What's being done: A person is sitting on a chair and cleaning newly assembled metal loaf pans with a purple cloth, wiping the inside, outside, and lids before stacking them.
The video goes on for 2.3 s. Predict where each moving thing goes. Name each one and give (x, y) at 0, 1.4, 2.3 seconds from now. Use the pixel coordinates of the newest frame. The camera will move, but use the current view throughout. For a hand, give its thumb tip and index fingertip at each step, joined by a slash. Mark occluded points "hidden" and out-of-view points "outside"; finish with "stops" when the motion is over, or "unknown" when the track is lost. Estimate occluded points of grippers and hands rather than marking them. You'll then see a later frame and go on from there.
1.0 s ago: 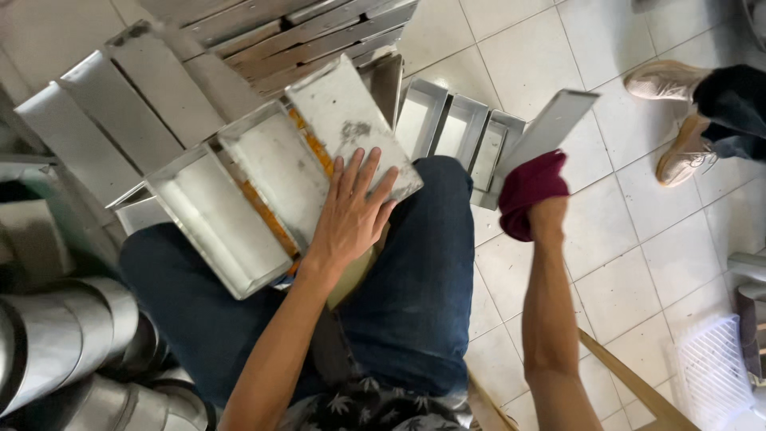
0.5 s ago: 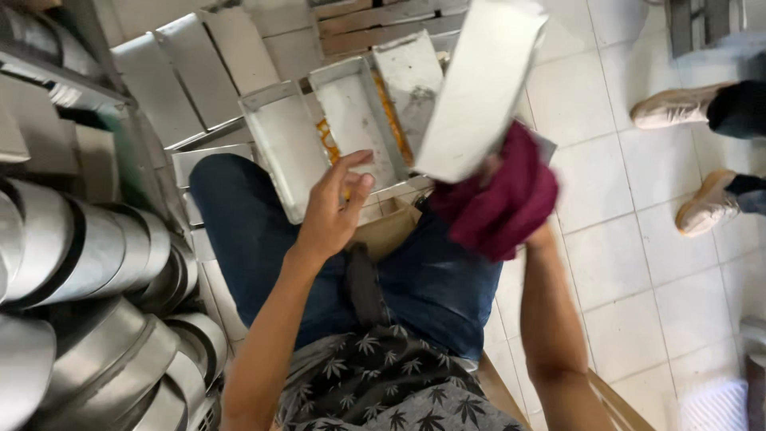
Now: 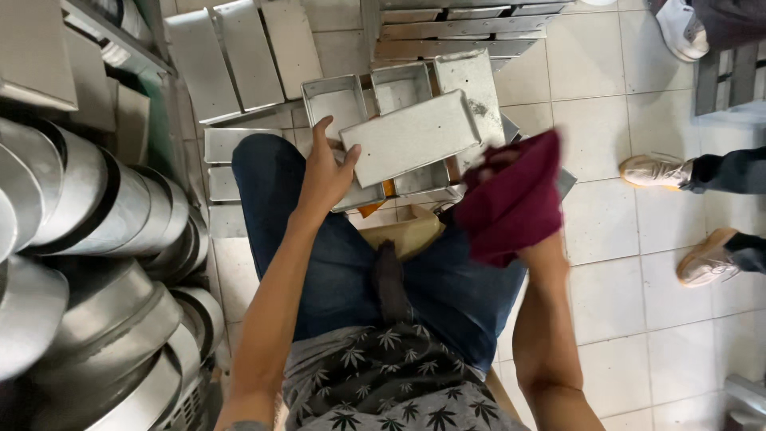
purple cloth: (515, 201) (436, 113) (429, 117)
left hand: (354, 153)/(331, 127) (359, 160)/(362, 162) (362, 160)/(362, 167)
right hand: (471, 165)/(484, 102) (414, 144)/(420, 124) (393, 171)/(402, 131)

